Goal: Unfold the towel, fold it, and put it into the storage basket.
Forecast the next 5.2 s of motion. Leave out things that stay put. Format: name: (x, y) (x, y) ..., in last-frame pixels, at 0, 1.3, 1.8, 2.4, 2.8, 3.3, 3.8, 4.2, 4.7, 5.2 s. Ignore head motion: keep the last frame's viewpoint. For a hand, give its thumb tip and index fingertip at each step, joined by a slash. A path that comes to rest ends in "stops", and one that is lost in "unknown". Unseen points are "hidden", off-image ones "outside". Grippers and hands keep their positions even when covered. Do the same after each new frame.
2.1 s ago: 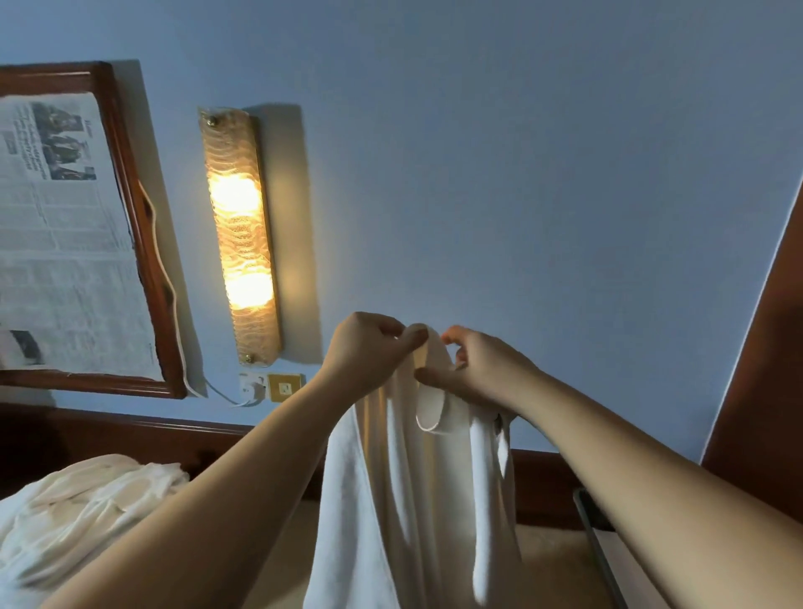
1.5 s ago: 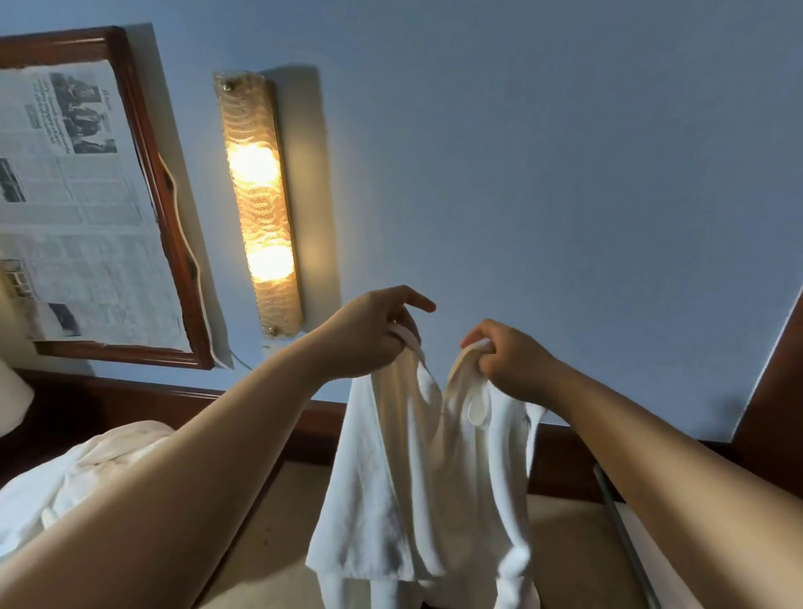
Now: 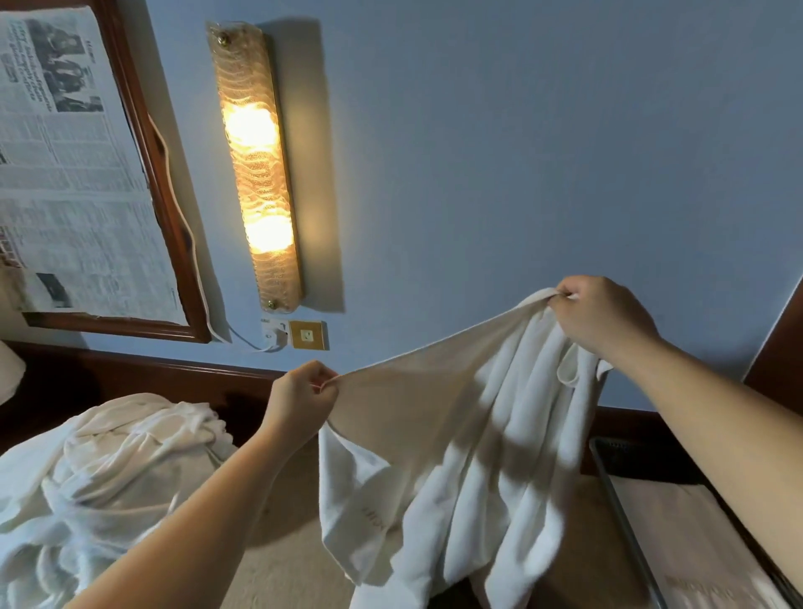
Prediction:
white towel: (458, 465) (455, 432) (467, 435) (458, 445) (442, 501) (444, 507) (449, 507) (451, 511) (453, 505) (458, 496)
left hand: (334, 385)/(337, 386) (359, 301)/(369, 290) (372, 272)/(380, 290) (392, 268)/(395, 300) (442, 337)/(444, 349) (432, 357)/(436, 360) (441, 370)/(444, 392) (444, 373)/(447, 388) (450, 381)/(464, 386) (453, 376)/(445, 376)
right hand: (562, 299)/(558, 314) (502, 288)/(525, 304) (522, 292)/(548, 310) (526, 331)/(526, 346) (503, 396)/(494, 370) (473, 425)/(474, 423) (473, 407)/(468, 408) (473, 410)/(478, 422) (460, 374)/(473, 394) (463, 367)/(474, 377)

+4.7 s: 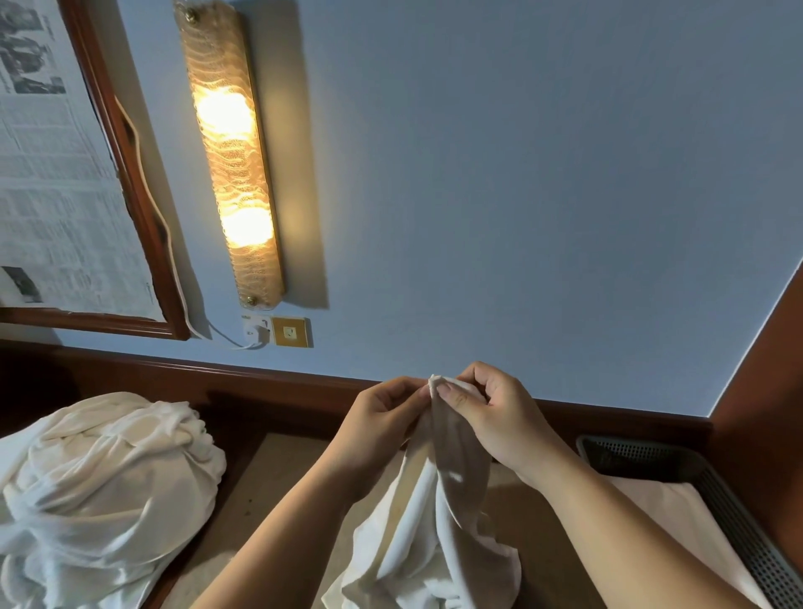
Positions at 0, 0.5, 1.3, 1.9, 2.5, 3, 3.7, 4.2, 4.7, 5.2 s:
white towel: (429, 521) (435, 510) (487, 454) (462, 446) (425, 494) (426, 544) outside outside outside outside
left hand: (428, 387)/(443, 393) (432, 382)/(424, 382) (491, 341)/(485, 352) (447, 319)/(458, 329) (417, 373)/(418, 381) (416, 503)/(413, 526) (324, 596)/(363, 577) outside outside outside
right hand: (439, 381)/(453, 401) (443, 372)/(455, 383) (481, 282)/(498, 293) (478, 265)/(485, 259) (439, 322)/(437, 316) (457, 393)/(444, 385) outside/(611, 608) (792, 492)/(743, 479) outside outside

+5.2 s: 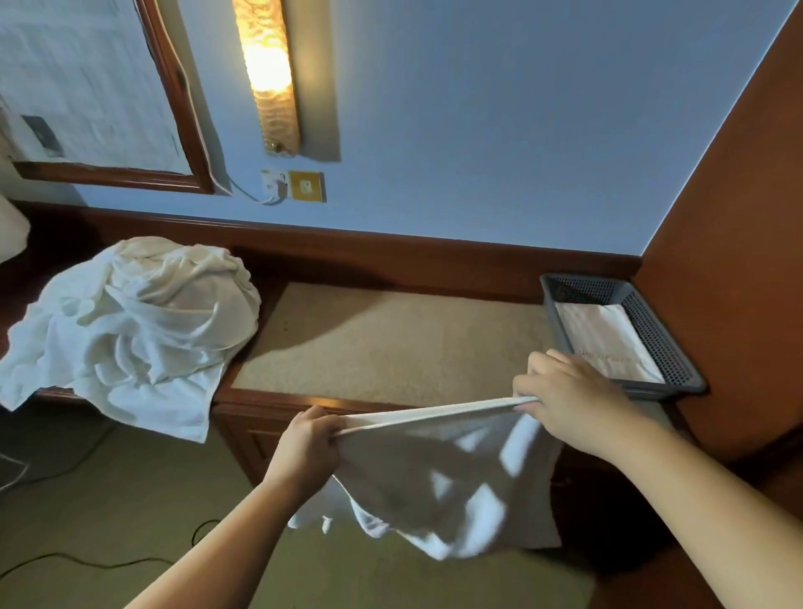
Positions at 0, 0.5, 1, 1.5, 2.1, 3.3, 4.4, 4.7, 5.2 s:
white towel: (439, 480) (424, 488) (397, 496) (409, 493) (427, 463) (396, 459) (405, 386) (418, 355) (415, 348)
left hand: (326, 445)/(347, 435) (355, 420)/(376, 417) (359, 411)/(366, 397) (368, 423)/(378, 416) (342, 423)/(338, 412) (263, 417)/(234, 427) (305, 330)/(285, 324) (311, 295)/(307, 294) (313, 281)/(313, 283)
right hand: (518, 406)/(532, 404) (508, 407)/(493, 415) (376, 429)/(389, 411) (410, 399)/(435, 408) (461, 373)/(477, 383) (452, 376)/(471, 390) (484, 342)/(498, 340) (497, 314)/(506, 319) (490, 298)/(495, 300)

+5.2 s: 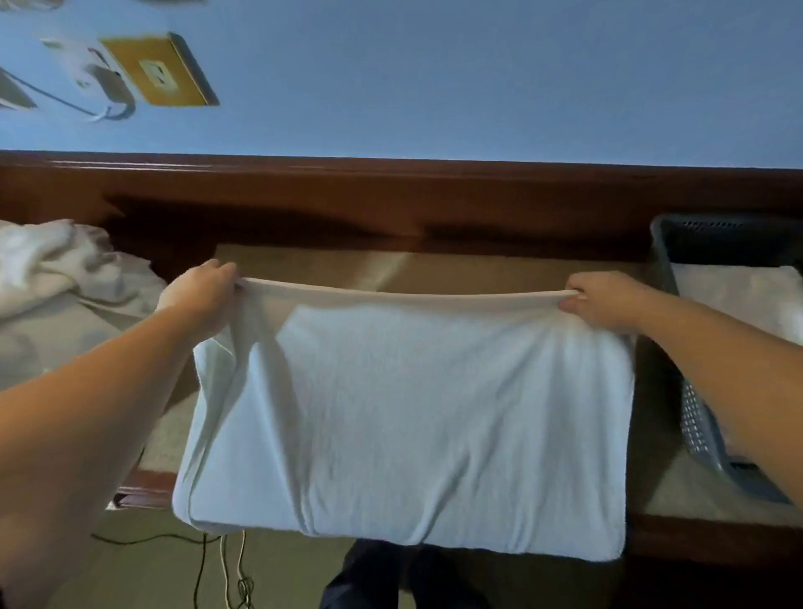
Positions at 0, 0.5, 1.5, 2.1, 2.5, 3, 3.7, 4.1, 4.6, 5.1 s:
white towel: (414, 421) (402, 366) (368, 356) (381, 359) (400, 371) (413, 369) (377, 380) (348, 371) (361, 380) (412, 401)
left hand: (223, 290)/(226, 292) (254, 239)/(258, 237) (258, 240)/(241, 249) (451, 363)/(415, 319) (471, 371)/(426, 320) (455, 364)/(429, 320) (252, 265)/(238, 267) (253, 260)/(245, 258) (282, 217)/(278, 219) (393, 220)/(387, 215)
right hand: (556, 302)/(566, 307) (543, 249)/(566, 252) (434, 274)/(464, 256) (475, 262)/(488, 247) (565, 264)/(569, 270) (529, 302)/(547, 277) (188, 419)/(218, 429) (179, 431)/(203, 424) (279, 472)/(283, 465) (425, 561)/(426, 551)

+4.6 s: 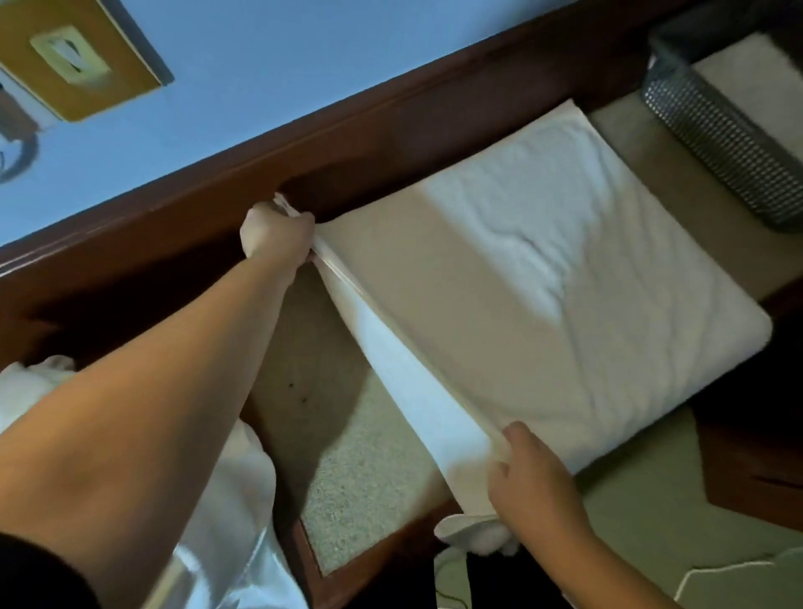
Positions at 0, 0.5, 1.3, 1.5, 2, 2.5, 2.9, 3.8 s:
white towel: (527, 320) (575, 312) (575, 312) (578, 311) (579, 310) (566, 296) (546, 290) (568, 295)
left hand: (300, 212)/(292, 218) (436, 146)/(421, 146) (499, 244)/(536, 235) (494, 223)/(515, 209) (495, 201)/(495, 187) (438, 193)/(421, 162) (392, 218)/(362, 236) (475, 210)/(454, 183)
right hand: (501, 463)/(503, 453) (675, 441)/(670, 432) (689, 447)/(692, 459) (707, 438)/(699, 459) (711, 437)/(708, 451) (621, 436)/(646, 446) (510, 479)/(521, 463) (635, 399)/(643, 383)

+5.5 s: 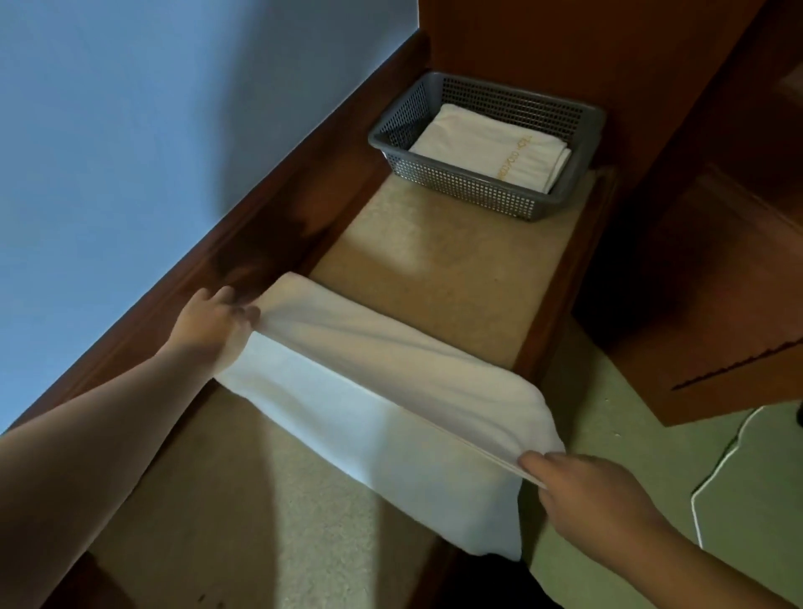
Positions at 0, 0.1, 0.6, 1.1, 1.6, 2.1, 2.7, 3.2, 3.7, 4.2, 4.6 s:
white towel: (395, 402) (396, 408) (395, 413) (385, 403) (399, 405) (404, 409) (438, 423) (481, 427) (400, 376) (325, 350) (320, 360)
left hand: (250, 330)/(260, 316) (230, 353)/(244, 342) (261, 378)/(254, 353) (330, 403)/(303, 409) (426, 501)/(436, 522) (513, 515)/(477, 566) (551, 577)/(538, 584) (498, 573)/(465, 552) (373, 448)/(326, 437) (215, 347)/(215, 359) (211, 361)/(205, 372)
right hand: (538, 483)/(524, 471) (532, 514)/(511, 497) (537, 594)/(508, 544) (528, 502)/(524, 465) (537, 431)/(530, 406) (541, 435)/(547, 427) (588, 440)/(579, 426) (575, 379)/(571, 390) (455, 311)/(430, 296) (299, 251)/(309, 259) (289, 273)/(292, 274)

